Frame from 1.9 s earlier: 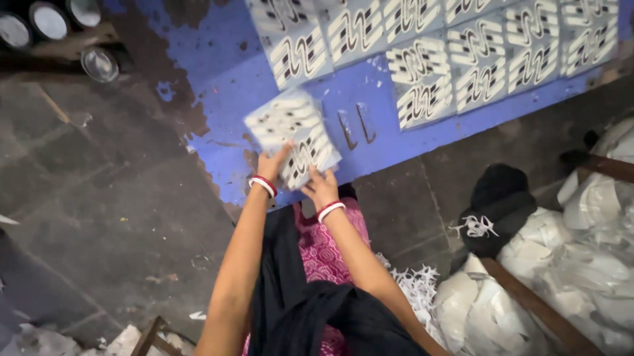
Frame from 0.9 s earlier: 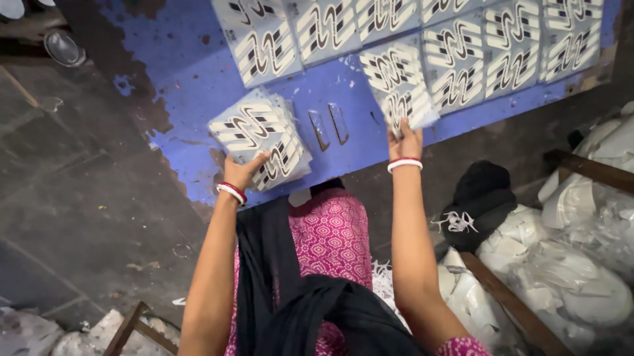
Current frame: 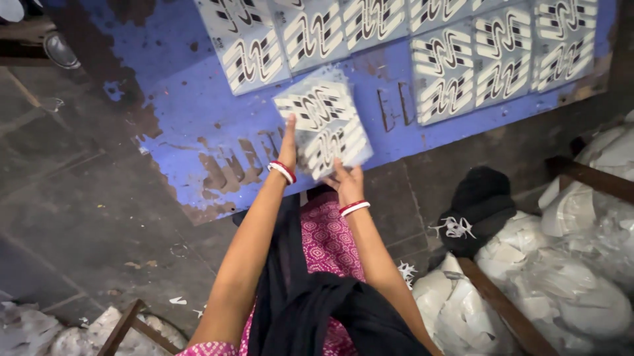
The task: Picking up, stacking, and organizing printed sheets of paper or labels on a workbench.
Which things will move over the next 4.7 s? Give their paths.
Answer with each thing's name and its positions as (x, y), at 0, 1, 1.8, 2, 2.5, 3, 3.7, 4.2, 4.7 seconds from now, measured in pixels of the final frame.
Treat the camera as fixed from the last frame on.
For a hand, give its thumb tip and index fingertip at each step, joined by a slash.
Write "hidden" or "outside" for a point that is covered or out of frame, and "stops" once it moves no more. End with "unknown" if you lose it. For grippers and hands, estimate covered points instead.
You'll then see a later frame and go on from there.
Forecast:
loose stack of printed sheets: (323, 125) (302, 162) outside outside outside outside outside hidden hidden
left hand: (289, 121)/(297, 119) (294, 169)/(289, 154) (245, 145)/(245, 135) (257, 135)/(252, 128) (240, 119)/(236, 111) (147, 98)/(146, 92) (271, 132)/(273, 131) (334, 131)/(335, 131) outside
right hand: (337, 160)/(340, 153) (307, 144)/(307, 132) unknown

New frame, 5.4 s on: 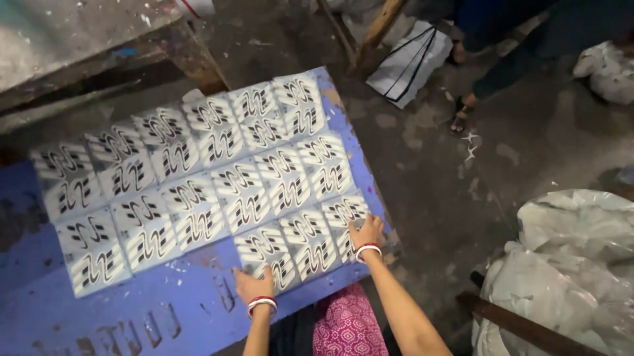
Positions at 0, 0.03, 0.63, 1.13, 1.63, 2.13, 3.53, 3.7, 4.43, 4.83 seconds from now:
small stack of printed sheets: (93, 252) (93, 252) (93, 252) (93, 252) (93, 252) (93, 252) (93, 252) (93, 252) (109, 292) (110, 287)
small stack of printed sheets: (326, 165) (326, 165) (326, 165) (326, 165) (326, 165) (326, 165) (326, 165) (326, 165) (342, 173) (335, 174)
left hand: (267, 264)/(232, 266) (265, 263)/(231, 266) (260, 262)/(238, 269) (262, 269)/(243, 277) (275, 270)/(258, 272) (272, 270)/(257, 275) (142, 271)/(101, 288) (145, 277)/(105, 290) (130, 298)/(96, 317) (124, 305)/(94, 308)
right hand: (349, 220)/(369, 211) (349, 219)/(369, 211) (353, 216)/(371, 210) (358, 221)/(372, 220) (363, 224)/(364, 219) (353, 230)/(360, 226) (358, 173)/(371, 174) (360, 171)/(372, 176) (358, 169)/(376, 174) (353, 176)/(356, 167)

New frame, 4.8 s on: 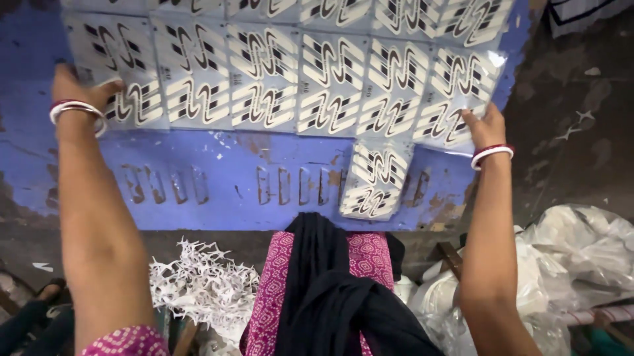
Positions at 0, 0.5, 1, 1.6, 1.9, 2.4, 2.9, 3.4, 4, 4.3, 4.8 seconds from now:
small stack of printed sheets: (375, 180) (375, 180) (390, 174) (403, 168) (408, 177) (411, 183) (414, 191) (335, 170) (301, 150) (300, 150) (293, 178)
small stack of printed sheets: (119, 71) (124, 58) (402, 179) hidden hidden hidden hidden hidden hidden hidden hidden
small stack of printed sheets: (193, 73) (193, 73) (193, 73) (193, 73) (193, 73) (193, 73) (193, 73) (193, 73) (193, 73) (205, 50) (194, 97)
small stack of printed sheets: (459, 100) (394, 174) hidden hidden hidden hidden hidden hidden hidden hidden hidden
left hand: (123, 90)/(81, 71) (100, 74)/(66, 53) (366, 177)/(358, 161) (401, 201)/(369, 175) (395, 200)/(371, 175) (393, 200)/(374, 176) (378, 192)/(368, 172) (233, 101)/(207, 81) (227, 67)/(192, 48) (225, 65)/(203, 52) (206, 111)/(190, 99)
right hand: (464, 111)/(471, 100) (407, 189)/(410, 188) (417, 171)/(419, 171) (408, 173)/(426, 168) (413, 172)/(425, 173) (411, 176)/(428, 177) (417, 193)/(430, 183) (346, 194)/(358, 168) (317, 184)/(320, 150) (315, 185)/(319, 151) (302, 182)/(312, 157)

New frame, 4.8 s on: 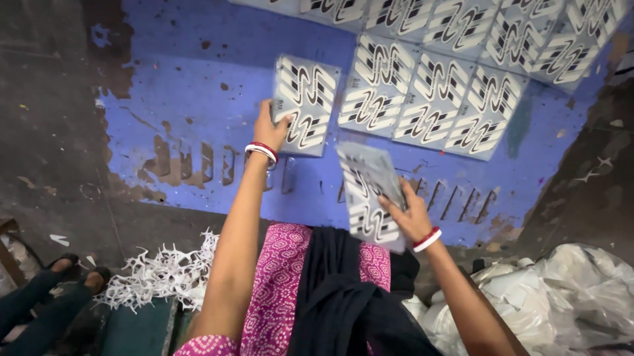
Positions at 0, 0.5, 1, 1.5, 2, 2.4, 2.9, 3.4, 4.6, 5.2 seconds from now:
small stack of printed sheets: (372, 195) (321, 115) (322, 111) hidden hidden hidden hidden hidden hidden hidden
small stack of printed sheets: (304, 105) (224, 111) (288, 117) (315, 110) (341, 114) stops
small stack of printed sheets: (376, 86) (376, 86) (376, 86) (376, 86) (376, 86) (376, 86) (372, 87) (374, 86) (408, 80) (486, 110)
small stack of printed sheets: (486, 113) (486, 113) (486, 113) (486, 113) (486, 113) (480, 115) (479, 116) (488, 119) (433, 111) (439, 104)
left hand: (291, 116)/(277, 102) (219, 131)/(198, 120) (271, 130)/(264, 112) (296, 135)/(275, 112) (376, 82)/(365, 40) (373, 77)/(345, 44) (363, 76)/(343, 54) (357, 70)/(345, 51) (377, 92)/(387, 80) (463, 85)/(456, 70)
right hand: (381, 200)/(391, 177) (330, 123)/(338, 105) (326, 119)/(338, 111) (347, 131)/(349, 128) (502, 129)/(521, 129) (500, 119)/(500, 132) (497, 115)/(502, 122) (500, 120)/(511, 119) (443, 122)/(450, 113) (475, 119)/(462, 112)

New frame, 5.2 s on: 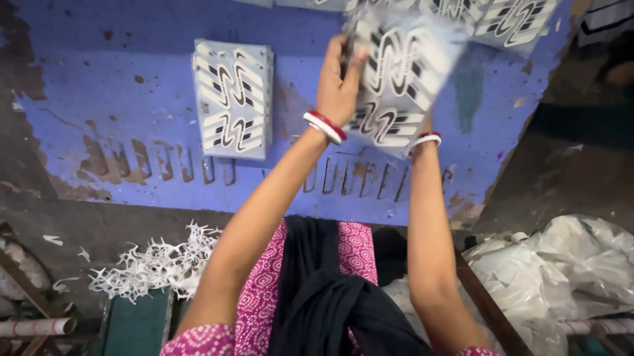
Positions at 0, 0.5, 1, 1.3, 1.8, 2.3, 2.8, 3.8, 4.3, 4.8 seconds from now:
small stack of printed sheets: (234, 100) (234, 100) (234, 100) (234, 100) (234, 100) (244, 81) (232, 65) (231, 64) (228, 62) (265, 53)
small stack of printed sheets: (375, 76) (378, 68) (386, 75) (386, 78) (384, 81) (290, 86) hidden hidden hidden hidden
left hand: (364, 52)/(358, 36) (362, 106)/(338, 63) (365, 95)/(335, 57) (352, 89)/(341, 63) (263, 89)/(264, 77) (215, 84)/(212, 80) (198, 127)/(200, 123) (239, 112)/(253, 115) (223, 123)/(246, 118) (244, 113)/(273, 108)
right hand: (418, 89)/(407, 83) (387, 81)/(407, 83) (389, 71)/(409, 89) (391, 75)/(391, 77) (395, 96)/(422, 79) (324, 104)/(334, 86) (271, 66)/(289, 58) (193, 6)/(244, 2) (187, 10)/(240, 0) (247, 30)/outside

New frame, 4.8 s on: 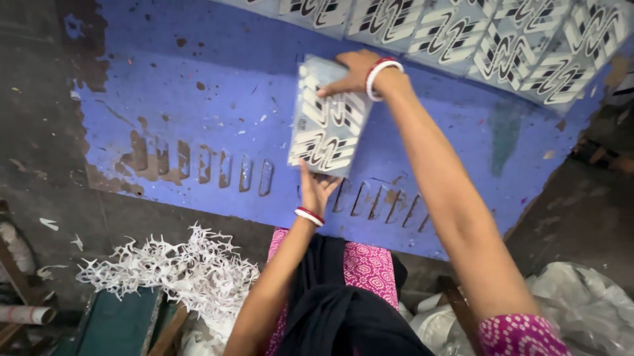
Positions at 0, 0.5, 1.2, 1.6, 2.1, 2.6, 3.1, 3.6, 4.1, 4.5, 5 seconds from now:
small stack of printed sheets: (332, 117) (376, 131) stops
small stack of printed sheets: (315, 10) (315, 10) (315, 10) (315, 10) (315, 10) (315, 10) (315, 10) (315, 10) outside outside outside
small stack of printed sheets: (575, 57) (575, 57) (575, 90) (582, 84) outside (533, 62) (536, 55) (527, 58) (521, 57) (522, 44) (525, 39)
left hand: (299, 164)/(321, 156) (263, 122)/(258, 126) outside outside outside outside (342, 110)/(325, 87) outside outside outside outside
right hand: (322, 98)/(339, 58) (509, 50)/(530, 38) (615, 89)/(607, 107) (612, 84)/(611, 95) outside (552, 77)/(587, 71) (560, 69)/(576, 70) (562, 54)/(570, 71) (569, 39)/(566, 55) (553, 29)/(581, 45) (561, 26)/(581, 45)

